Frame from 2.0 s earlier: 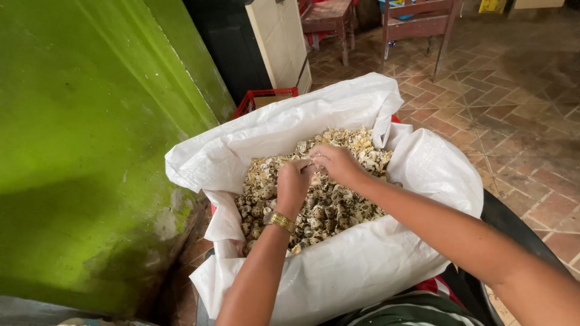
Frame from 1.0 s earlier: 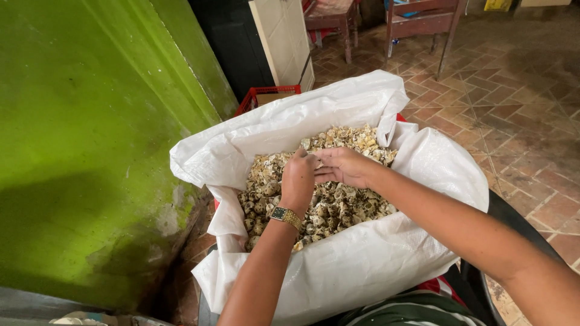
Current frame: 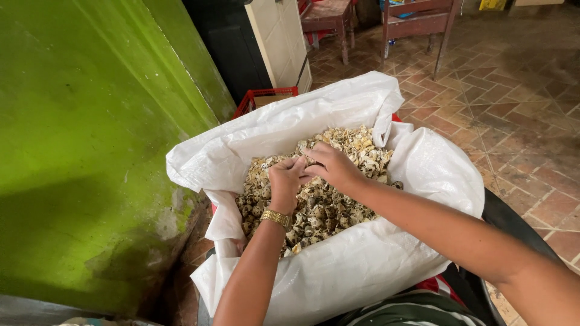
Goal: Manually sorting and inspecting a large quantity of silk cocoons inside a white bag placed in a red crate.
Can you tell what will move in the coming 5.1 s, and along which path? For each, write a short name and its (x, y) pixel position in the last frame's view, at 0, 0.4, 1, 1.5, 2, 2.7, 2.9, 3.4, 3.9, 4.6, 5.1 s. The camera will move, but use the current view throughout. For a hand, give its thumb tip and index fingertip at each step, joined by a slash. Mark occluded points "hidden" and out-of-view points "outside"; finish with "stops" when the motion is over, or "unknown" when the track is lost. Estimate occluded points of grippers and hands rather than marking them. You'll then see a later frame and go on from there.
left hand: (302, 159)/(304, 159) (317, 166)/(310, 158) (309, 172)/(304, 172) (300, 157)/(304, 163) (308, 154)/(320, 165) (301, 153)/(312, 167) (303, 150)/(319, 175) (304, 161)/(305, 166) (305, 155)/(315, 167) (305, 161)/(314, 166) (314, 160)/(318, 174)
right hand: (307, 166)/(303, 153) (313, 156)/(314, 158) (313, 156)/(308, 168) (303, 169)/(302, 153) (309, 158)/(315, 160) (306, 161)/(311, 158) (310, 157)/(317, 163) (307, 159)/(304, 157) (309, 156)/(307, 160) (312, 157)/(308, 157) (314, 151)/(316, 163)

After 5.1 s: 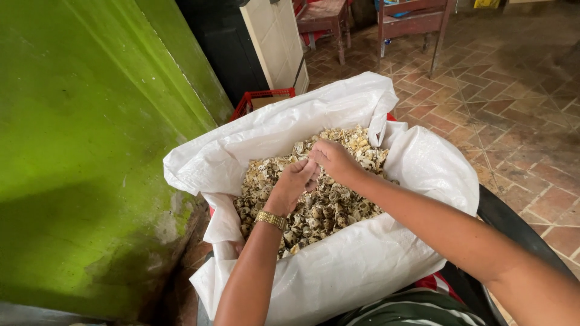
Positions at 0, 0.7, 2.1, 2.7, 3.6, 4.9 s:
left hand: (312, 161)/(316, 175) (297, 163)/(294, 157) (299, 154)/(311, 171) (304, 160)/(315, 167) (303, 151)/(308, 173) (309, 157)/(314, 159)
right hand: (312, 151)/(315, 163) (314, 203)/(304, 194) (306, 161)/(307, 145) (310, 158)/(313, 154) (305, 159)/(314, 165) (307, 157)/(307, 154)

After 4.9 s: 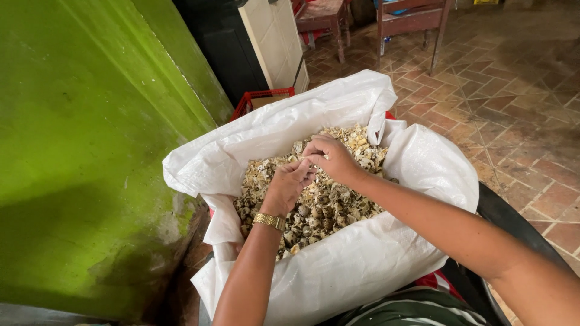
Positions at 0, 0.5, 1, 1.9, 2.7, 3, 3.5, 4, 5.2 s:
left hand: (308, 158)/(314, 159) (302, 155)/(309, 159) (301, 153)/(307, 159) (301, 159)/(300, 159) (298, 156)/(306, 161) (299, 155)/(310, 165) stops
right hand: (306, 157)/(306, 155) (301, 169)/(301, 156) (305, 159)/(315, 163) (305, 159)/(307, 162) (300, 158)/(301, 156) (303, 157)/(309, 158) (305, 156)/(309, 160) (312, 155)/(308, 151) (311, 156)/(314, 163)

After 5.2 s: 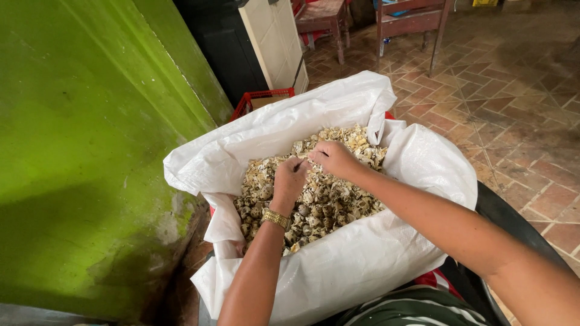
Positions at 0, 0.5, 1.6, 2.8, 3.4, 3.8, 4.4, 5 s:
left hand: (304, 165)/(310, 169) (302, 166)/(308, 170) (288, 168)/(293, 169) (289, 158)/(291, 163) (282, 152)/(293, 156) (290, 160)/(305, 141) (302, 158)/(304, 162) (302, 159)/(306, 162)
right hand: (311, 155)/(313, 162) (313, 159)/(308, 157) (319, 171)/(325, 178) (304, 143)/(316, 149) (308, 138)/(304, 137) (315, 142)/(321, 147) (325, 162)/(321, 158) (305, 152)/(309, 157)

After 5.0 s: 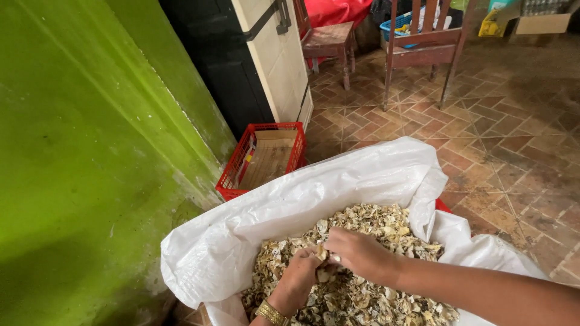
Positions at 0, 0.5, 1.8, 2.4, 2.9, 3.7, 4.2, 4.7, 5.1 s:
left hand: (327, 259)/(332, 265) (314, 233)/(314, 254) (318, 257)/(323, 269) (333, 248)/(339, 265) (322, 241)/(326, 260) (312, 238)/(319, 253) (317, 243)/(318, 255) (315, 234)/(317, 251) (329, 245)/(335, 263)
right hand: (331, 254)/(337, 263) (332, 234)/(317, 224) (342, 237)/(353, 249) (327, 256)/(333, 254) (328, 264)/(312, 234) (340, 244)/(323, 235) (345, 238)/(336, 238) (334, 255)/(326, 250) (332, 251)/(336, 260)

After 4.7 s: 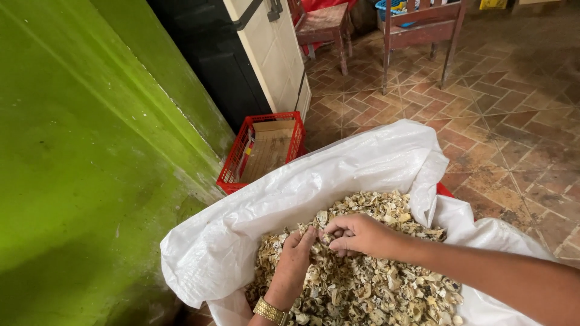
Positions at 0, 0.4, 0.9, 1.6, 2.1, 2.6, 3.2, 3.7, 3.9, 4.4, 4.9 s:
bunch of cream cocoon pieces: (326, 237) (328, 247) (319, 244) (330, 246) (328, 248) (318, 243) (313, 241) (315, 235) (311, 236) hidden hidden
left hand: (314, 227)/(317, 244) (328, 237)/(335, 255) (328, 240)/(324, 248) (330, 236)/(333, 252) (327, 241)/(335, 240) (327, 247)/(331, 252) (323, 238)/(331, 251) (323, 242)/(326, 248) (319, 240)/(324, 255) (331, 250)/(327, 261) (326, 247)/(328, 264)
right hand: (333, 247)/(325, 243) (332, 243)/(337, 252) (327, 249)/(329, 251) (329, 243)/(337, 248) (327, 240)/(334, 248) (325, 248)/(323, 241) (338, 234)/(334, 237) (341, 220)/(356, 230) (345, 229)/(336, 234) (347, 232)/(349, 238) (340, 230)/(363, 232)

